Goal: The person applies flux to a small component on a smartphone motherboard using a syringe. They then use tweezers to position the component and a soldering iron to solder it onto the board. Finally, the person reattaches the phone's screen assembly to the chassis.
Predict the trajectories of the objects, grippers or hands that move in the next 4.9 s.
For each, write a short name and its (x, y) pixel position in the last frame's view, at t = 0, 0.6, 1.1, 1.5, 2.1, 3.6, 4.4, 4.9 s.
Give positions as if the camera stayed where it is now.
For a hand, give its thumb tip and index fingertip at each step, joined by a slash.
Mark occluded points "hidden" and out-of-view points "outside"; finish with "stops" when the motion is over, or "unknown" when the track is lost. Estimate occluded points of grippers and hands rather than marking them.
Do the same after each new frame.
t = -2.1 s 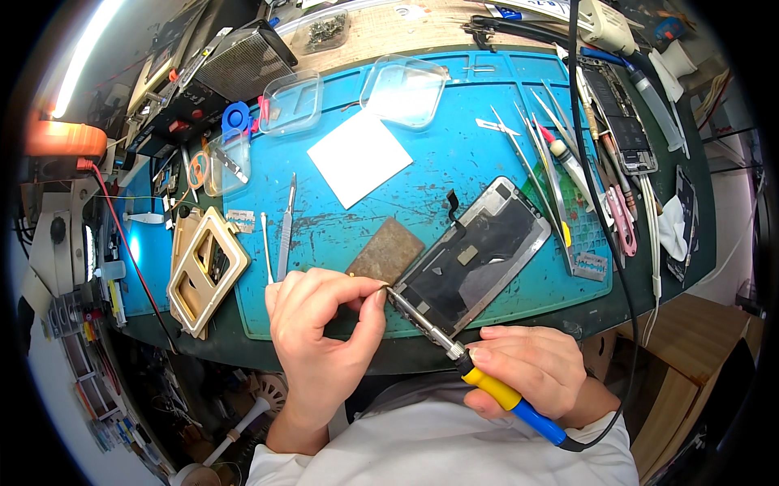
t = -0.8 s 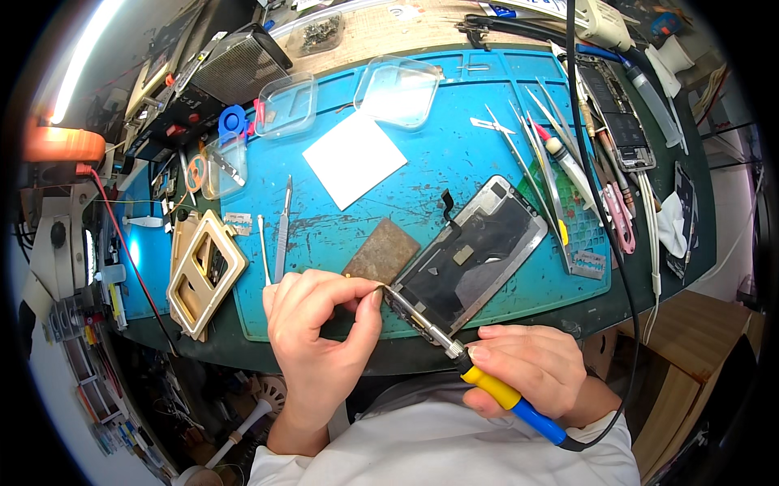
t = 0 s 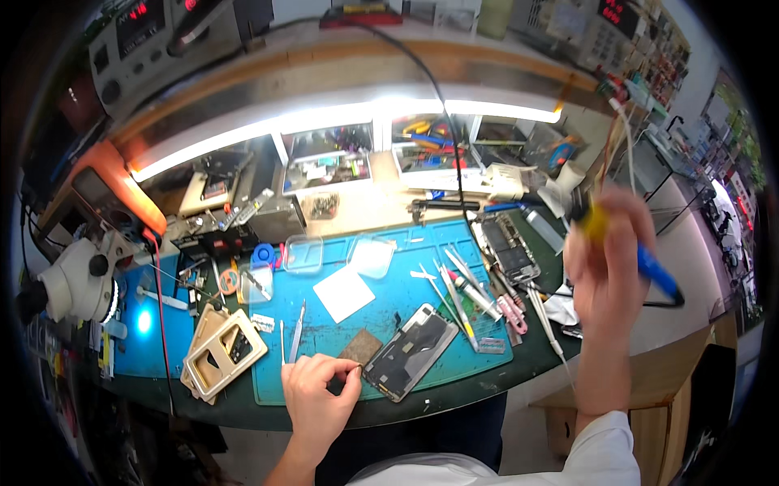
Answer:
blue and yellow soldering iron: (599, 227) (598, 25) outside outside outside outside outside (462, 151)
right hand: (597, 218)/(575, 192) (563, 12)/outside (481, 3)/outside outside outside outside outside outside

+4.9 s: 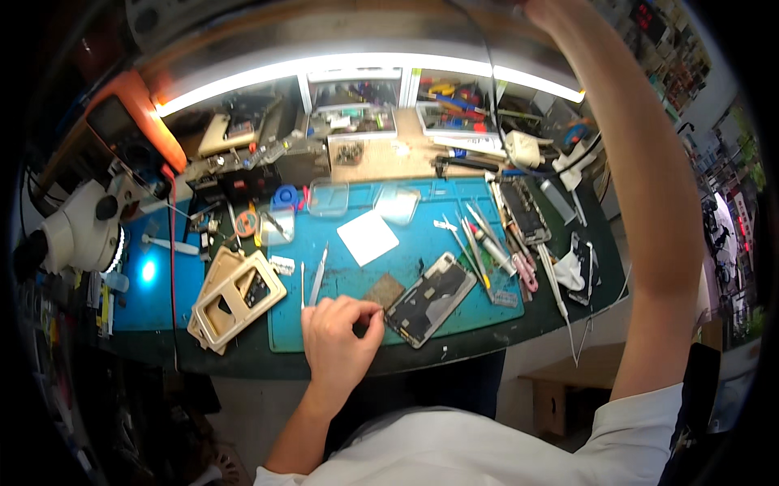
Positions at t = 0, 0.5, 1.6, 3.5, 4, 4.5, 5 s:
blue and yellow soldering iron: (488, 110) (469, 314) (453, 326) (451, 326) (451, 326) (458, 323) (461, 320)
left hand: (370, 315)/(368, 318) (365, 323)/(365, 322) (361, 331)/(363, 325) stops
right hand: outside (462, 318)/(454, 301) (443, 329)/(438, 315) (441, 331)/(435, 316) (440, 330)/(435, 315) (450, 326)/(444, 313) (455, 320)/(448, 310)

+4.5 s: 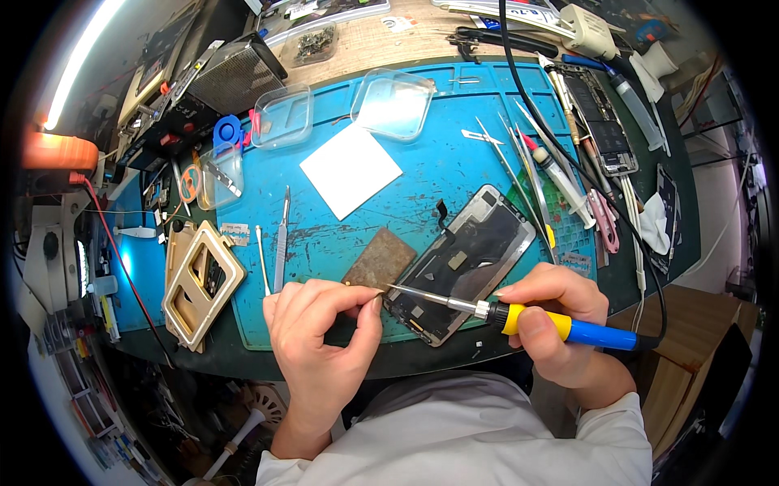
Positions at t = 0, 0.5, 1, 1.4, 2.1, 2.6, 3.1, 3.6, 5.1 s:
tweezers with yellow mark: (540, 204) (540, 204) (540, 204) (540, 204) hidden hidden hidden hidden (344, 383)
blue and yellow soldering iron: (521, 320) (526, 314) (525, 310) (672, 262) (658, 274) (663, 263) (585, 194) (622, 234) (540, 308)
long steel tweezers: (520, 187) (520, 187) (520, 187) (520, 187) hidden hidden hidden (456, 86) (474, 104)
left hand: (368, 303)/(366, 302) (370, 303)/(367, 300) (356, 312)/(344, 313) (278, 345)/(272, 342) (518, 176)/(520, 172) (512, 143)/(511, 137) (462, 87)/(477, 84) (527, 190)/(557, 172) (371, 359)/(371, 337)
right hand: (507, 323)/(500, 297) (516, 316)/(507, 292) (524, 308)/(511, 284) (663, 299)/(680, 227) (655, 280)/(667, 237) (650, 273)/(666, 216) (560, 222)/(570, 190) (590, 253)/(596, 228) (481, 362)/(497, 302)

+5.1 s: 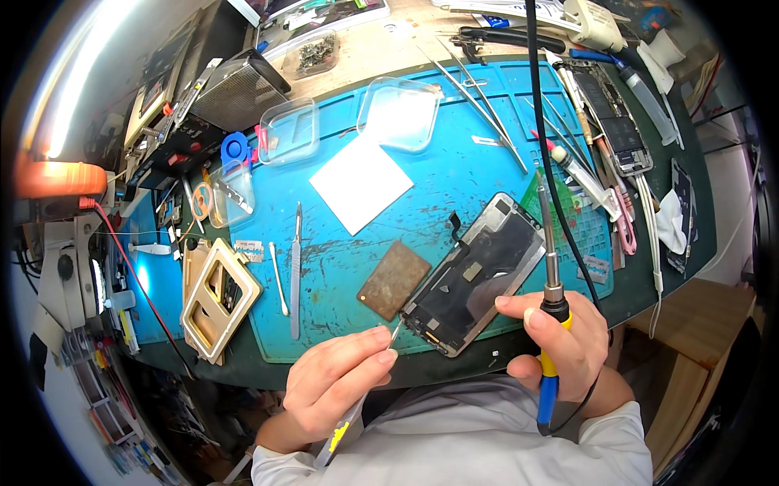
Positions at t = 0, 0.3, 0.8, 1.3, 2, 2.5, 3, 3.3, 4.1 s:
tweezers with yellow mark: (362, 394) (354, 383) (349, 380) (354, 382) (351, 397) (347, 381) (346, 376) stops
blue and yellow soldering iron: (555, 318) (553, 317) (551, 318) (552, 315) (547, 336) (529, 326) (525, 325) (526, 326) (546, 290)
phone screen assembly: (476, 275) (474, 274) (474, 275) (475, 275) (470, 285) stops
left hand: (388, 369)/(388, 349) (379, 357)/(380, 338) (375, 353)/(374, 334) (384, 351)/(381, 333) (392, 356)/(387, 346) (387, 344)/(381, 331) (387, 345)/(380, 327) stops
right hand: (497, 373)/(512, 314) (496, 372)/(510, 313) (493, 372)/(505, 312) (497, 370)/(513, 308) (497, 377)/(517, 322) (482, 375)/(494, 316) (479, 377)/(490, 320) (477, 379)/(487, 323) (493, 332)/(491, 285)

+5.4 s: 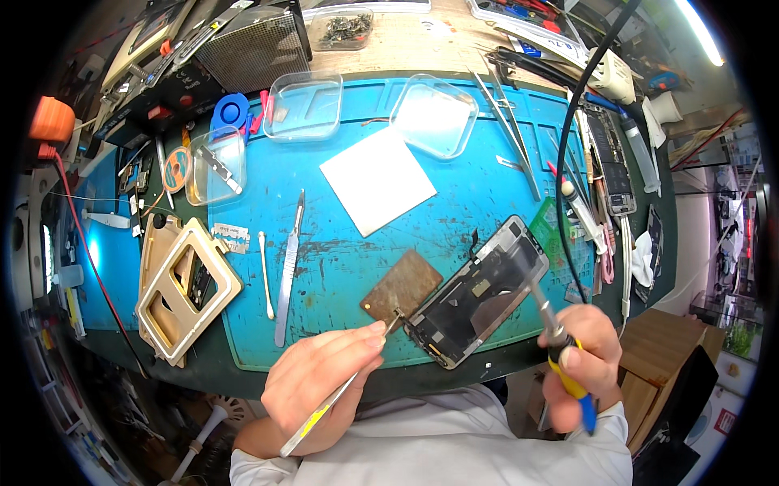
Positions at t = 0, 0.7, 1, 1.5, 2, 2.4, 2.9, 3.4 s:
tweezers with yellow mark: (342, 386) (347, 390) (348, 391) (349, 393) (355, 391) stops
blue and yellow soldering iron: (564, 356) (550, 335) (547, 327) (540, 323) stops
right hand: (543, 429)/(549, 354) (522, 347)/(527, 315) (534, 316)/(524, 306) (523, 314)/(514, 304) (522, 318)/(513, 306) stops

